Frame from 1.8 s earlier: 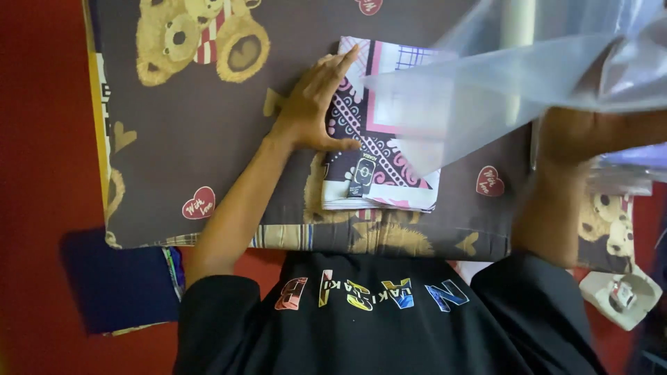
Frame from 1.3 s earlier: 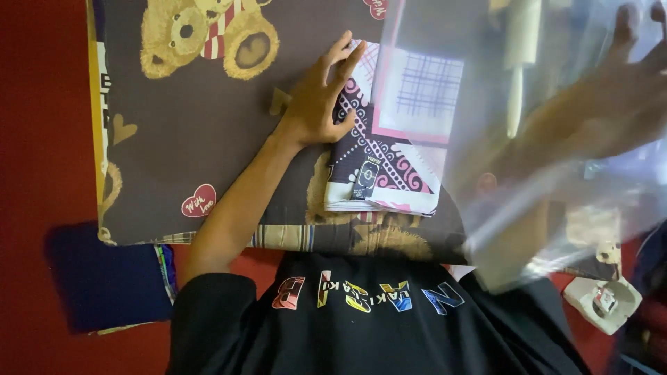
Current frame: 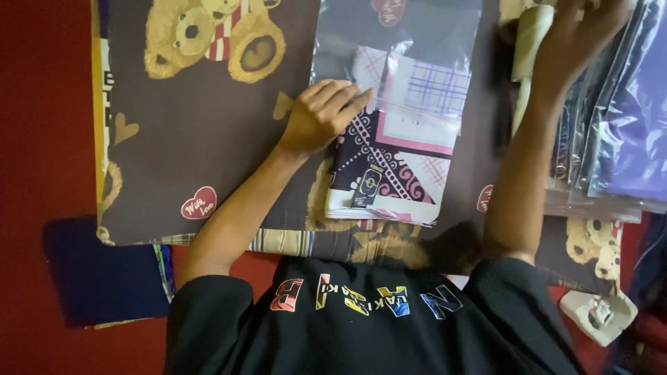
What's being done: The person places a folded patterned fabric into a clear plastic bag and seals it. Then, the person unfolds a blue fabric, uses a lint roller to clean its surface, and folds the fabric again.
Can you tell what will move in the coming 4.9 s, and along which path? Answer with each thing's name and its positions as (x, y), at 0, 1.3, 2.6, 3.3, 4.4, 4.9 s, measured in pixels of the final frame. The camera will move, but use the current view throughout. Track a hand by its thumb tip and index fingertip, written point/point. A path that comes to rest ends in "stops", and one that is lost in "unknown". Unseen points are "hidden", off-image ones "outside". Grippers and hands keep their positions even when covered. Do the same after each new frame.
clear plastic zip bag: (396, 36) (406, 34) (436, 33) (419, 25) (439, 33) (438, 29)
left hand: (358, 93)/(371, 92) (344, 81)/(364, 70) (364, 51)/(370, 30) (336, 36)/(360, 16) (364, 48)/(378, 24) (366, 53)/(368, 55)

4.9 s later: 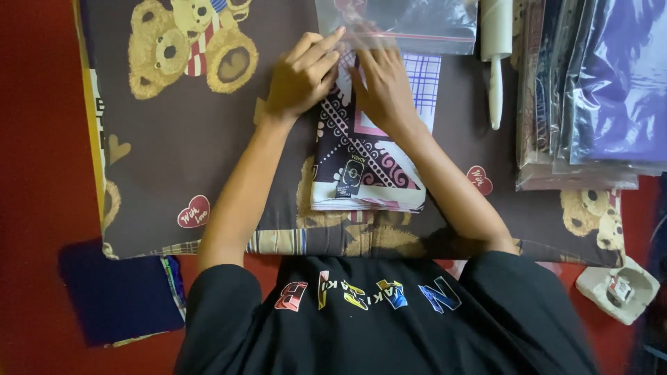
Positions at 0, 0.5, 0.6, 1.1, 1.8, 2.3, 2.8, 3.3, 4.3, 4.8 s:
clear plastic zip bag: (398, 19) (390, 20) (388, 21) (388, 20) (387, 21) (388, 22) (386, 20) (394, 26) (383, 45) (384, 64)
left hand: (333, 50)/(335, 52) (332, 53)/(346, 53) (331, 54)/(347, 53) (323, 50)/(359, 42) (319, 51)/(361, 34) (324, 58)/(364, 50) (330, 67)/(349, 71) (329, 59)/(331, 56) (326, 96)/(325, 96) (324, 137)/(328, 132)
right hand: (351, 64)/(350, 39) (422, 73)/(436, 82) (420, 75)/(435, 79) (436, 60)/(444, 66) (435, 55)/(440, 46) (439, 53)/(462, 30) (442, 50)/(466, 26) (460, 59)/(464, 47) (446, 101)/(451, 106) (442, 139)/(450, 142)

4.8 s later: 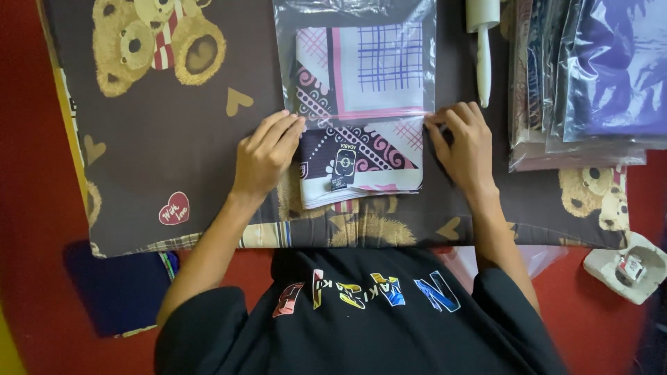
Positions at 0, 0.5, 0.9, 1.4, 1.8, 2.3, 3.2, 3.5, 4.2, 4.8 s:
folded pink, white and dark patterned fabric: (360, 112) (358, 121) (357, 115) (363, 83) (362, 90) (356, 88) (357, 29) (353, 27) (355, 25) (344, 26)
clear plastic zip bag: (356, 44) (354, 50) (354, 52) (354, 54) (353, 54) (347, 50) (353, 43) (351, 41) (354, 42) (343, 46)
left hand: (299, 126)/(303, 121) (307, 148)/(313, 140) (319, 210)/(325, 130) (310, 171)/(322, 125) (301, 139)/(321, 120) (291, 123)/(314, 118) (298, 123)/(308, 117) stops
right hand: (426, 121)/(434, 125) (385, 185)/(385, 125) (388, 202)/(377, 132) (389, 158)/(381, 118) (350, 163)/(340, 140) (304, 126)/(305, 85) (300, 51)/(305, 1) (307, 53)/(325, 7) (301, 45)/outside (300, 101)/(319, 43)

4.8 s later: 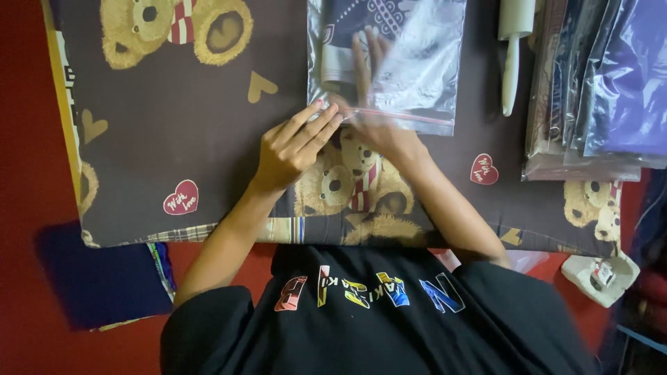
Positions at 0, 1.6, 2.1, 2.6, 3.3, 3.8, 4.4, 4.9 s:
folded pink, white and dark patterned fabric: (388, 23) hidden (385, 63) (387, 64) (386, 82) (383, 86) stops
clear plastic zip bag: (386, 44) hidden (378, 76) (380, 80) (378, 100) stops

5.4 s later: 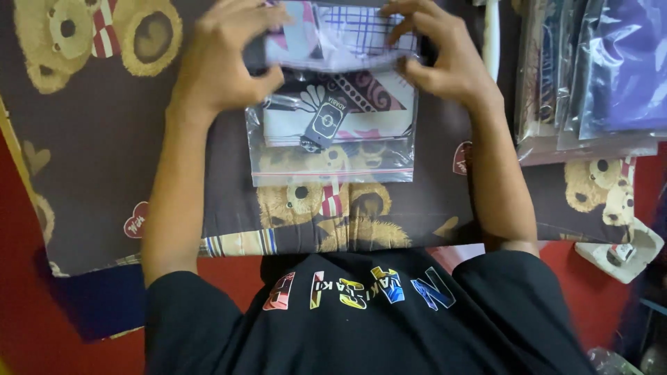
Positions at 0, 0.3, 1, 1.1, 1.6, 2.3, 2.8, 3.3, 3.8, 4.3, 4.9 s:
folded pink, white and dark patterned fabric: (341, 67) (344, 45) (344, 45) (344, 45) (346, 42) (352, 40) (340, 47) stops
clear plastic zip bag: (336, 83) (335, 70) (335, 57) (334, 55) (333, 54) (341, 54) (328, 61) stops
left hand: (276, 55)/(285, 16) (292, 31)/(293, 4) (352, 190)/(360, 173) (353, 180)/(356, 170) (347, 164)/(355, 157) (322, 173)/(321, 166) (361, 165)/(365, 164) (365, 166)/(370, 164) (375, 171)/(374, 169) (375, 171)/(374, 169) (370, 167)/(369, 164)
right hand: (404, 52)/(393, 24) (417, 36)/outside (394, 181)/(396, 174) (393, 179)/(395, 168) (400, 167)/(400, 165) (411, 166)/(411, 158) (386, 177)/(385, 176) (397, 171)/(398, 169) (395, 176)/(396, 174) (389, 172)/(392, 172) (389, 169)/(392, 170)

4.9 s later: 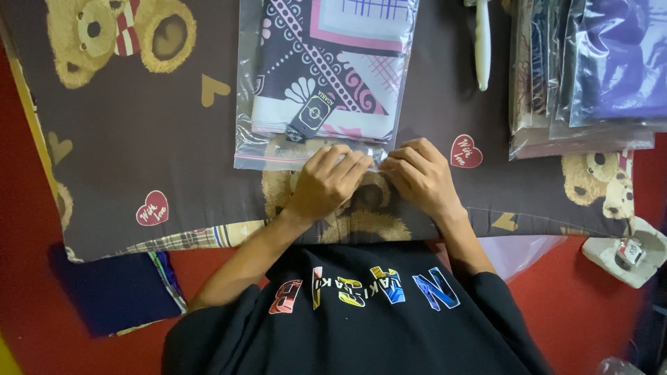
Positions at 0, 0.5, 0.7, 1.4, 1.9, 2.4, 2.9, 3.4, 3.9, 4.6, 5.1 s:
folded pink, white and dark patterned fabric: (333, 50) (334, 49) (336, 48) (339, 47) (343, 48) (359, 49) (360, 54) (360, 55) stops
clear plastic zip bag: (325, 63) (326, 62) (327, 61) (331, 60) (335, 61) (354, 60) (355, 65) stops
left hand: (366, 162)/(365, 160) (363, 164)/(363, 164) (359, 162)/(359, 161) (354, 161)/(352, 159) (352, 164)/(353, 159) (324, 173)/(326, 168) (323, 173)/(326, 168) (320, 171)/(321, 170) (320, 170)/(321, 171) (325, 168)/(324, 169) (328, 170)/(326, 171)
right hand: (384, 164)/(387, 165) (389, 165)/(389, 165) (392, 163)/(393, 162) (400, 162)/(400, 159) (411, 157)/(415, 154) (456, 123)/(465, 120) (351, 164)/(348, 158) (338, 163)/(336, 164) (340, 160)/(338, 165) (344, 160)/(346, 166) (345, 163)/(348, 166)

